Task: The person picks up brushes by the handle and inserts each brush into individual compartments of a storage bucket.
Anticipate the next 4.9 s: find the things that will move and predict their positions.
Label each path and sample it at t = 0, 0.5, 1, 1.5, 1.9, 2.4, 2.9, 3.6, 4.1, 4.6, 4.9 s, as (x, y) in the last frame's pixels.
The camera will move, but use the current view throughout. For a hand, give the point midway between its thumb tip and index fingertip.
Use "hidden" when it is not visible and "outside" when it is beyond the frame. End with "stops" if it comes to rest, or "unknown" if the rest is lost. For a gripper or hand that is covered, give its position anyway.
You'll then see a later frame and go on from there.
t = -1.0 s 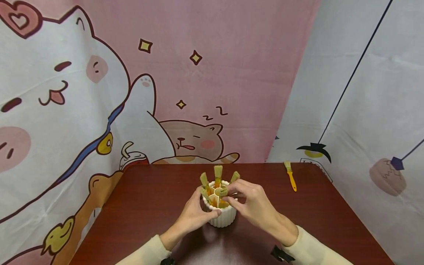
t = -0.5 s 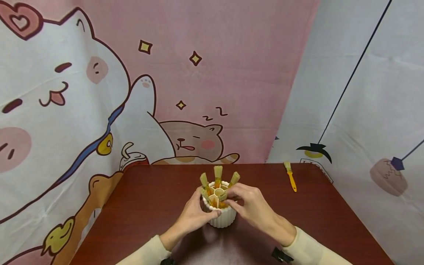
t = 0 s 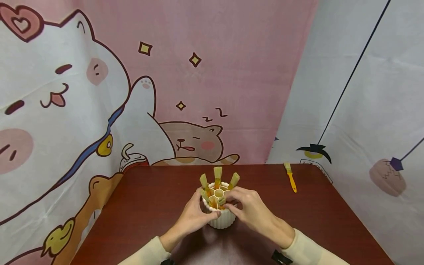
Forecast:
small brush with yellow handle: (221, 204) (220, 204) (221, 204) (219, 204) (215, 203) stops
right hand: (229, 205) (227, 206) (234, 204) (253, 190) (272, 181) (289, 178) (292, 175) (291, 180) (292, 183) (290, 182) (289, 183)

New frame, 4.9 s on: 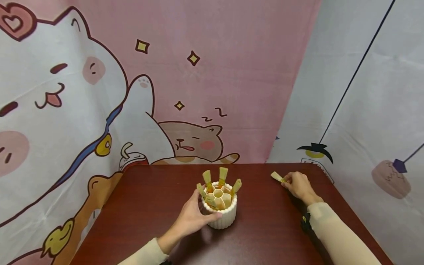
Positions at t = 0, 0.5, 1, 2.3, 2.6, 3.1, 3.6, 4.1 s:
small brush with yellow handle: (284, 182) (280, 181) (269, 185) (247, 191) (239, 192) (232, 192) (226, 202) (226, 207)
right hand: (289, 183) (283, 182) (273, 185) (251, 188) (245, 190) (241, 190) (235, 201) (236, 207)

